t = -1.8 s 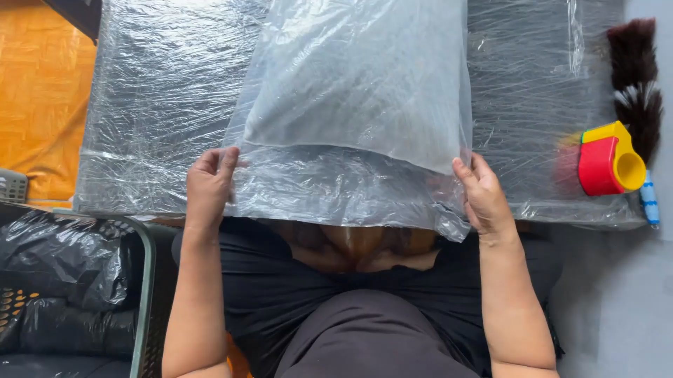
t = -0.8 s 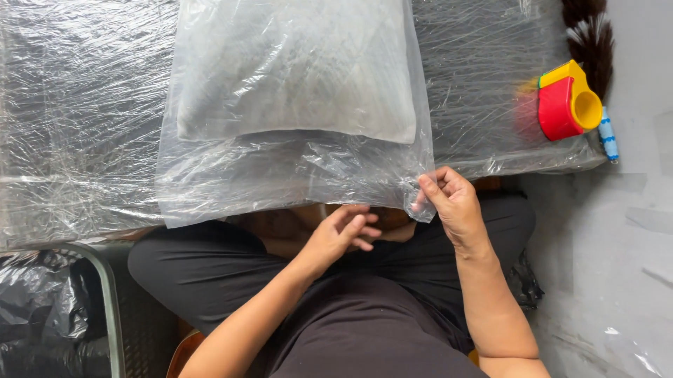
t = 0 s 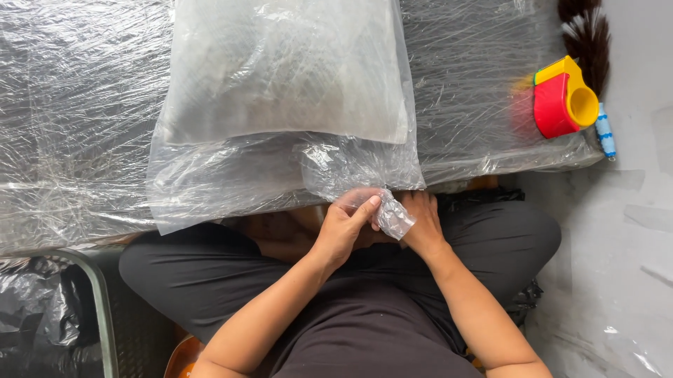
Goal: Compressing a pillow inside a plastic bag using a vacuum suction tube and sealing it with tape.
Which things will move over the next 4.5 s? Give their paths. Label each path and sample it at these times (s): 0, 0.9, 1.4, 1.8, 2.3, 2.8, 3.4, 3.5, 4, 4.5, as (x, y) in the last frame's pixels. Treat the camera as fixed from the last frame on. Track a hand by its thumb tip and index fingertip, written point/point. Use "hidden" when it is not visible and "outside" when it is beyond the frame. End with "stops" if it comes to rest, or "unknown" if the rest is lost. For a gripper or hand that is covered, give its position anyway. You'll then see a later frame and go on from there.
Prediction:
grey vacuum suction tube: hidden (399, 228) (415, 222) (416, 214) (414, 205) (414, 196) (413, 190) stops
left hand: (379, 198)/(385, 192) (381, 188)/(382, 185) (396, 194)/(390, 188) (397, 189)/(394, 188) (398, 189)/(393, 187) (394, 184)/(395, 188) (392, 185)/(393, 197) (392, 186)/(393, 197) (400, 215)/(384, 215) (387, 181)/(392, 172)
right hand: (385, 218)/(399, 192) (392, 243)/(396, 214) (397, 234)/(411, 212) (412, 225)/(416, 190) (411, 216)/(430, 174) (412, 208)/(428, 167) (409, 203)/(416, 167) (409, 203)/(416, 168) (412, 202)/(420, 172) (413, 200)/(421, 172)

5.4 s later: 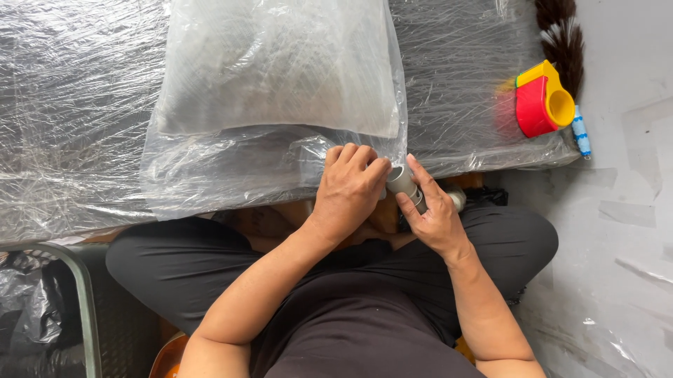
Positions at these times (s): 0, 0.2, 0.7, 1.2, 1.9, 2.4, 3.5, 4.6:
left hand: (385, 163)/(382, 171) (387, 164)/(383, 170) (384, 197)/(376, 197) (384, 176)/(388, 167) (376, 172)/(383, 165) (377, 174)/(383, 170) (384, 177)/(378, 187) (386, 185)/(390, 177)
right hand: (396, 198)/(408, 158) (394, 196)/(402, 160) (399, 194)/(408, 161) (398, 192)/(407, 161) (397, 189)/(407, 159) (397, 186)/(409, 165) (396, 183)/(412, 169) (395, 178)/(408, 154)

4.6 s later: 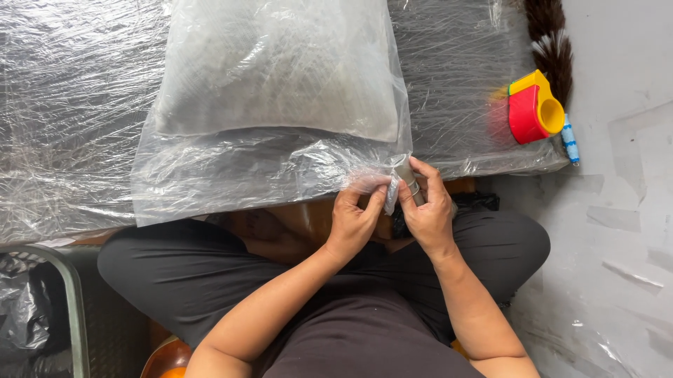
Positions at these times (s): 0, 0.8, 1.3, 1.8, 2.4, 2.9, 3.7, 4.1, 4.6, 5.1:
white pillow in clear plastic bag: (276, 89) (287, 82) (292, 73) (294, 72) (293, 75) (291, 78) (289, 76) (289, 70) (288, 71) (287, 61)
grey vacuum suction tube: (407, 178) (399, 172) (391, 163) (391, 166) (393, 167) (392, 163) (391, 160) (393, 156) (383, 158) (379, 156)
left hand: (388, 187)/(393, 180) (385, 198)/(390, 191) (371, 174)/(372, 163) (394, 171)/(388, 171) (381, 175)/(403, 182) (410, 162)/(390, 158) (418, 169)/(406, 207) (423, 172)/(404, 213) (402, 180)/(402, 192) (395, 193)/(379, 194)
right hand: (397, 181)/(410, 158) (398, 179)/(414, 155) (398, 160)/(401, 156) (401, 172)/(405, 172) (407, 175)/(409, 168) (402, 181)/(406, 175) (402, 151)/(389, 158) (392, 154)/(379, 161) (371, 169)/(366, 170) (366, 158)/(381, 168)

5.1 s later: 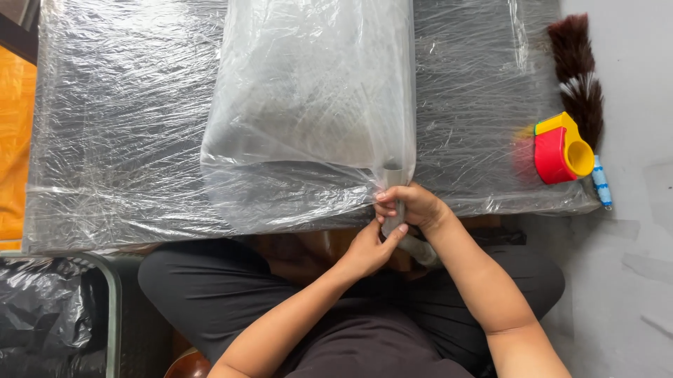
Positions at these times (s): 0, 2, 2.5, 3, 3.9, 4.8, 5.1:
white pillow in clear plastic bag: (313, 105) hidden hidden (315, 146) (297, 79) (298, 56) (300, 51)
grey vacuum suction tube: (393, 192) hidden hidden (410, 199) (374, 198) (377, 174) (379, 172)
left hand: (408, 229)/(393, 228) outside outside outside (211, 116)/(168, 98) (351, 21)/outside (348, 24)/outside

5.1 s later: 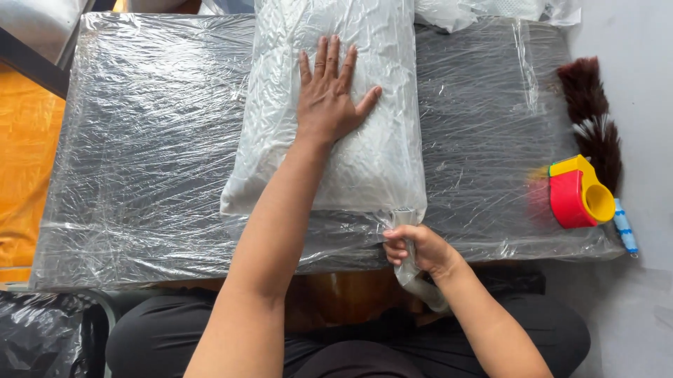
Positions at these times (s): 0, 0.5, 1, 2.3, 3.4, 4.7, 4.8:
left hand: (379, 88)/(350, 45) (378, 90)/(349, 48) (377, 91)/(347, 51) (374, 96)/(345, 60) stops

